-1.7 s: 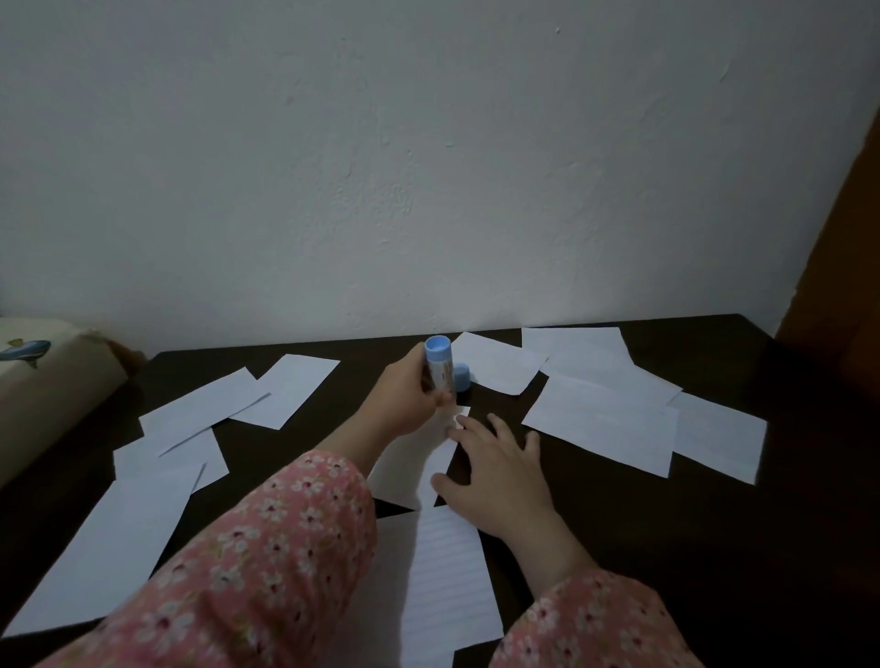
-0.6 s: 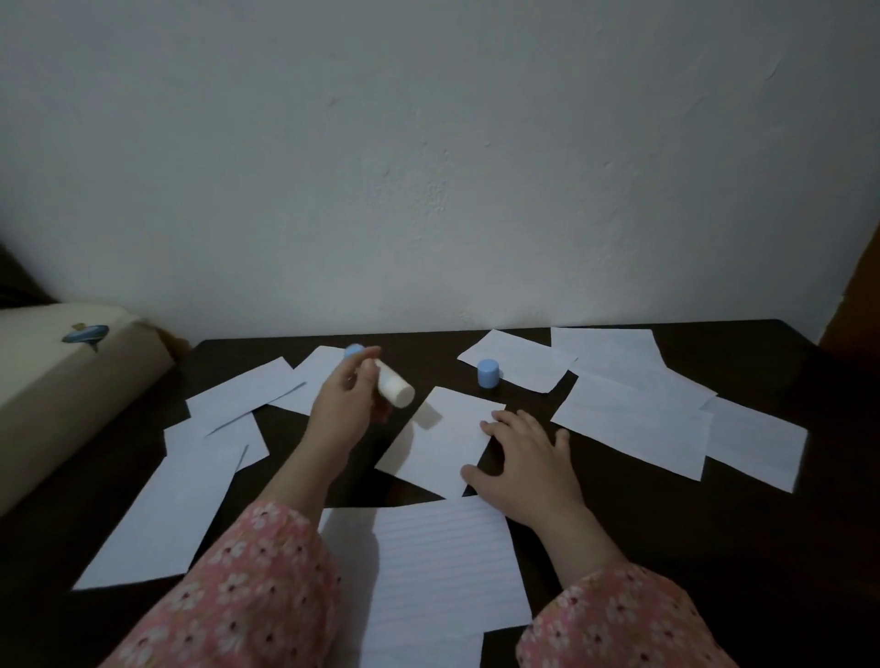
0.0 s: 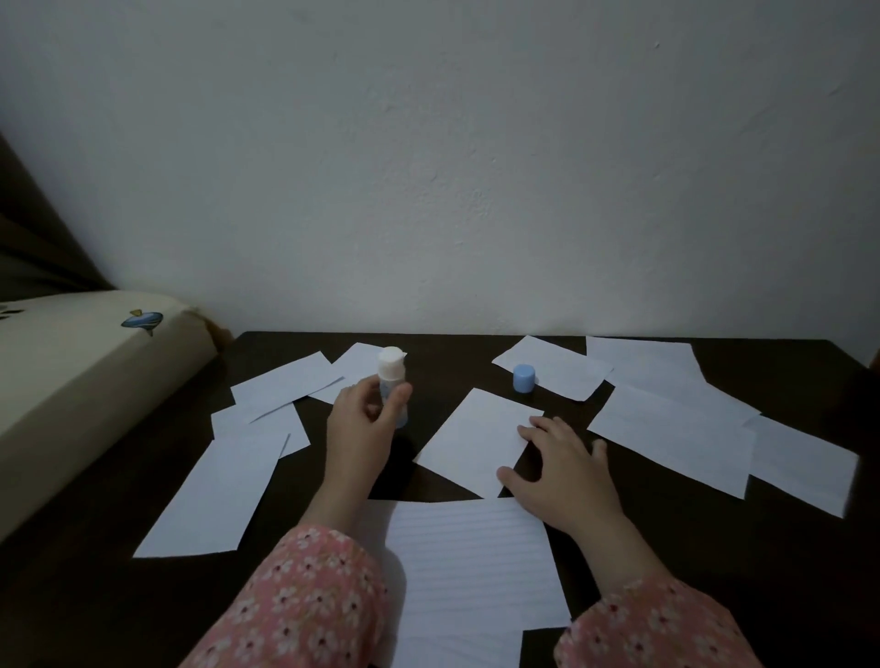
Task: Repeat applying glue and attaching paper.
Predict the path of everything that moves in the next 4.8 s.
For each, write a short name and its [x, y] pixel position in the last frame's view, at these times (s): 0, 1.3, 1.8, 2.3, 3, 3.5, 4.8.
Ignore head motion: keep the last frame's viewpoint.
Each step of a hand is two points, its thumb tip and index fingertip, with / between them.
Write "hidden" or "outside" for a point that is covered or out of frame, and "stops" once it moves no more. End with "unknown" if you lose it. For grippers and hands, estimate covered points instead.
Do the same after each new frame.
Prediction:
white paper piece: [477, 441] [525, 452] [518, 476] [518, 476] [518, 476] [518, 476] hidden
faintly lined paper piece: [675, 437] [662, 449] [608, 417] [513, 405] [500, 439] stops
left hand: [405, 386]/[385, 376] [489, 459]/[482, 424] [488, 455]/[482, 422] [481, 408]/[480, 395] [465, 434]/[436, 400] [465, 435]/[449, 419] [493, 440]/[481, 407]
right hand: [497, 458]/[518, 417] [603, 447]/[644, 422] [590, 410]/[606, 388] [522, 422]/[563, 380] [558, 430]/[563, 416] [558, 429]/[565, 418] [508, 441]/[505, 405]

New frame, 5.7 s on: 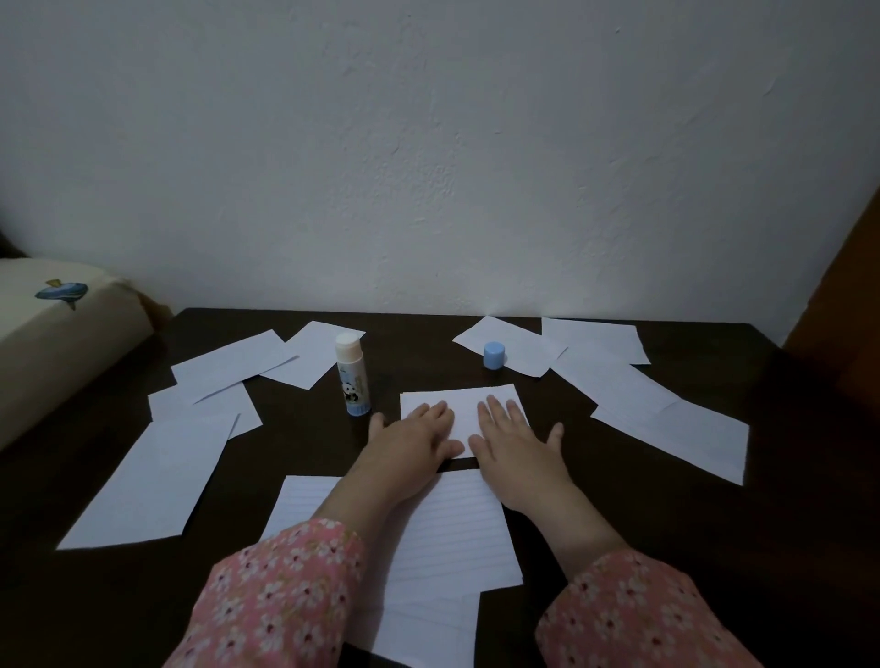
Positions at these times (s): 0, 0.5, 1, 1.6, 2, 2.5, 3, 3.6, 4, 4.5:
glue stick: [352, 375] [352, 375] [352, 375] [316, 359] [208, 418] [225, 426] [160, 393] [186, 397] [180, 396] [233, 355]
faintly lined paper piece: [463, 421] [461, 422] [456, 414] [438, 409] [381, 461] [382, 495] [383, 513] stops
white paper piece: [151, 481] [151, 481] [151, 481] [151, 481] [151, 481] [203, 473] [223, 463] [218, 470] [212, 469] [376, 400]
left hand: [459, 436]/[457, 405] [431, 441]/[431, 409] [394, 399]/[375, 413] [330, 381]/[314, 389] [223, 451]/[187, 452] [253, 456]/[212, 457] [187, 413]/[159, 422] [198, 413]/[173, 415] [192, 413]/[168, 421] [266, 374]/[237, 375]
right hand: [475, 432]/[478, 396] [506, 428]/[499, 387] [487, 407]/[505, 377] [472, 393]/[482, 350] [413, 437]/[419, 381] [415, 487]/[426, 432] [241, 441]/[275, 398] [246, 440]/[267, 424] [261, 432]/[271, 425] [425, 379]/[444, 352]

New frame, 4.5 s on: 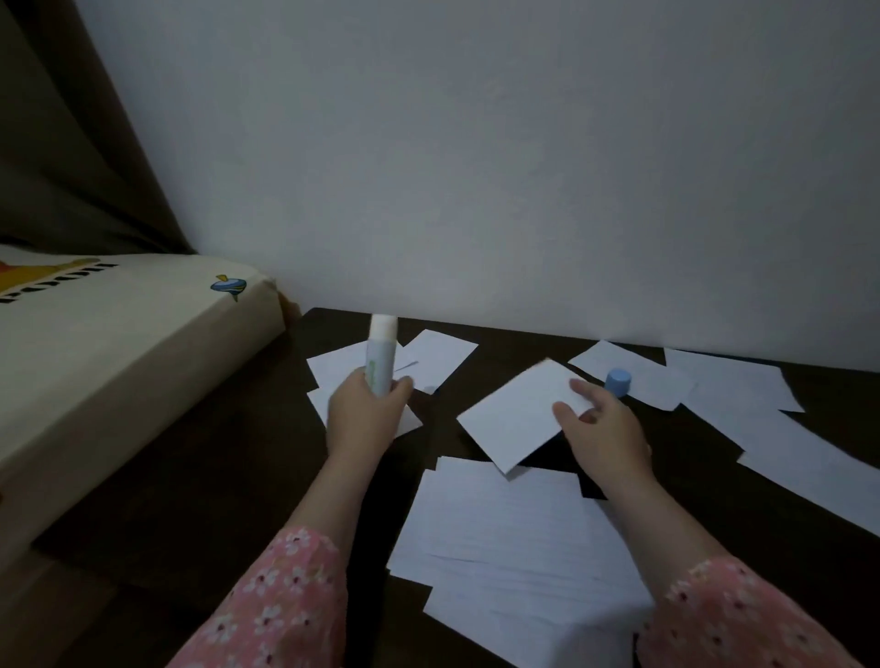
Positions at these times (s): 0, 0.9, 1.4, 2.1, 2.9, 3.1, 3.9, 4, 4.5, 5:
glue stick: [381, 355] [505, 419] [552, 379] [580, 398] [593, 431] [596, 434] [519, 402] [510, 398] [462, 362] [580, 372]
white paper piece: [525, 415] [566, 433] [577, 437] stops
left hand: [407, 376]/[378, 374] [524, 465]/[490, 441] [560, 389]/[540, 363] [593, 404]/[573, 367] [590, 444]/[607, 395] [592, 448]/[608, 396] [522, 413]/[523, 365] [515, 409]/[514, 361] [472, 359]/[448, 343] [588, 386]/[571, 349]
right hand: [557, 399]/[574, 374] [579, 447]/[598, 445] [615, 461]/[603, 429] [615, 465]/[598, 428] [593, 475]/[600, 429] stops

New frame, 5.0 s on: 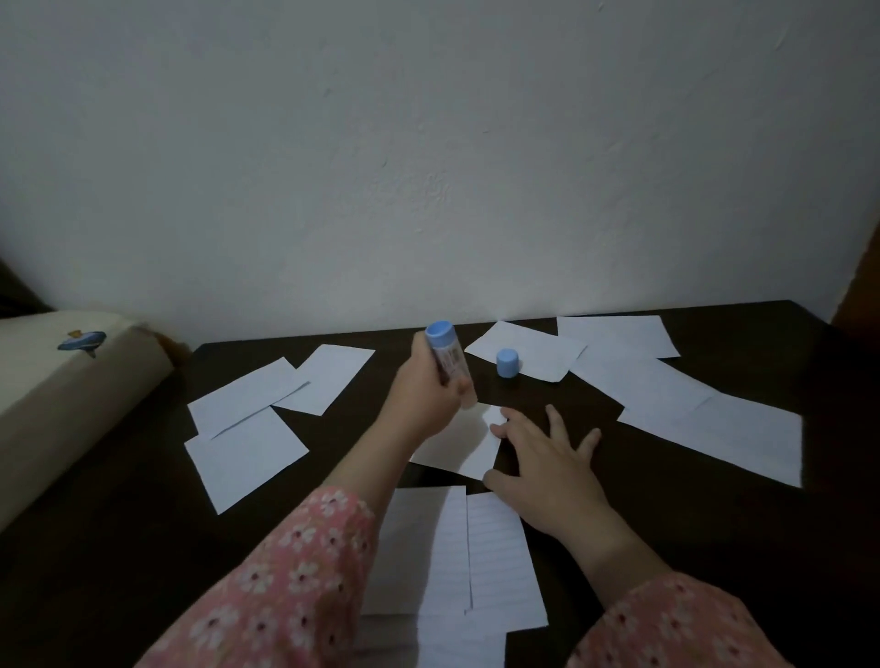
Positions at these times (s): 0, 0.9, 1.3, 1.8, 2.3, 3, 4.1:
glue stick: [452, 364] [443, 369] [413, 363] [312, 377] [374, 408] [444, 412] [425, 411]
white paper piece: [448, 441] [448, 441] [448, 441] [448, 441] [462, 412] [457, 418] [457, 418]
left hand: [464, 377]/[444, 341] [445, 386]/[442, 334] [417, 381]/[410, 335] [333, 367]/[280, 376] [396, 402]/[355, 385] [458, 428]/[439, 378] [429, 429]/[417, 369]
right hand: [484, 462]/[489, 416] [479, 460]/[490, 417] [479, 458]/[489, 417] [477, 463]/[490, 417] [498, 439]/[512, 401] [483, 447]/[477, 418] [487, 447]/[478, 420]

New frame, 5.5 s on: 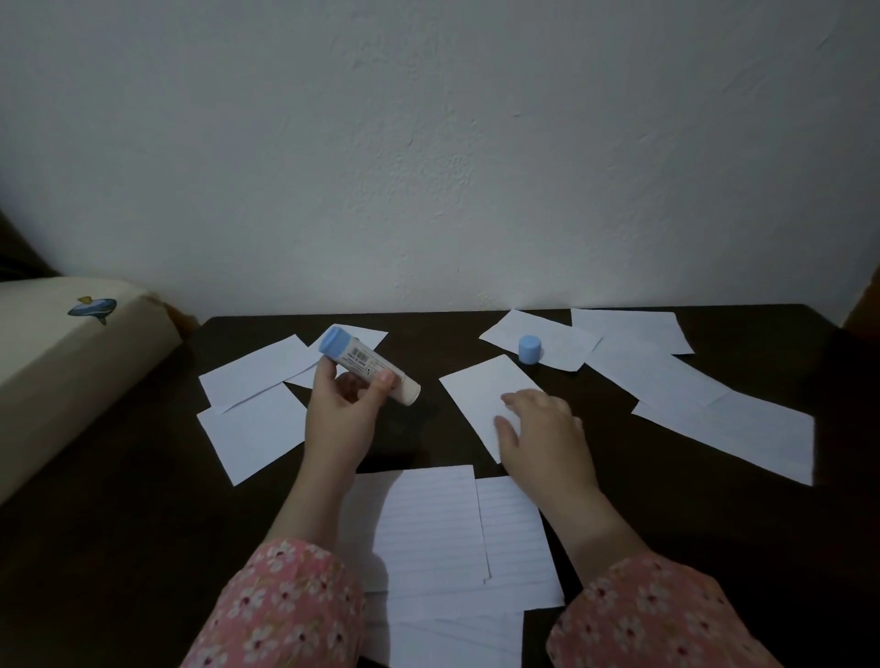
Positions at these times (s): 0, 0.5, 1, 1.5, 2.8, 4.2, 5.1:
glue stick: [370, 366] [390, 369] [412, 376] [456, 407] [424, 380] [387, 374] [387, 373]
white paper piece: [495, 402] [496, 405] [505, 424] [496, 415] [492, 417] [506, 419] [533, 424]
lined paper piece: [737, 432] [737, 432] [737, 432] [737, 432] [737, 432] [737, 432] [769, 443]
left hand: [390, 370]/[352, 338] [409, 376]/[371, 341] [432, 386]/[396, 348] [464, 428]/[461, 374] [428, 398]/[413, 347] [404, 380]/[373, 367] [499, 430]/[487, 402]
right hand: [500, 411]/[503, 385] [520, 414]/[524, 388] [494, 425]/[519, 402] [486, 429]/[495, 392] [477, 453]/[493, 397] [465, 451]/[503, 413] [663, 407]/[710, 397]

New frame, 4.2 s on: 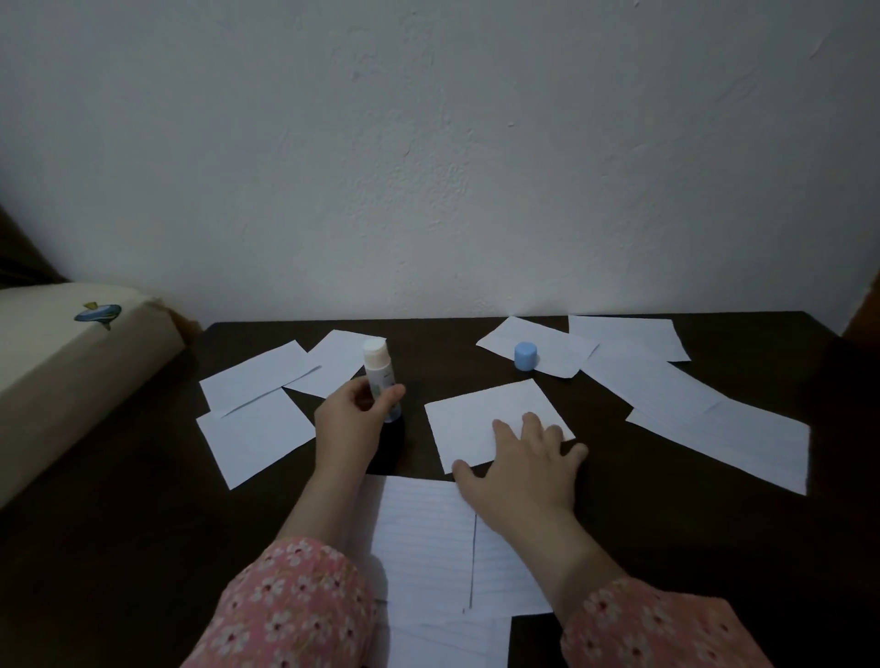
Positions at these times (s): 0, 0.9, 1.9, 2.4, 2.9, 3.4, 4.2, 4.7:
white paper piece: [498, 426] [522, 430] [519, 448] [519, 448] [519, 448] [519, 448] hidden hidden
lined paper piece: [652, 381] [652, 381] [637, 370] [555, 369] [501, 396] [501, 417] [502, 433] [498, 432]
lined paper piece: [732, 441] [765, 451] [734, 474] stops
left hand: [399, 385]/[369, 373] [493, 437]/[482, 408] [490, 441]/[482, 410] [465, 367]/[477, 373] [461, 387]/[463, 375] [455, 408]/[440, 388] [456, 421]/[445, 406] [501, 424]/[503, 394]
right hand: [458, 457]/[497, 419] [657, 414]/[705, 405] [687, 378]/[695, 373] [643, 374]/[635, 362] [560, 399]/[571, 370] [557, 416]/[570, 387] [555, 429]/[576, 405] [503, 429]/[496, 396]

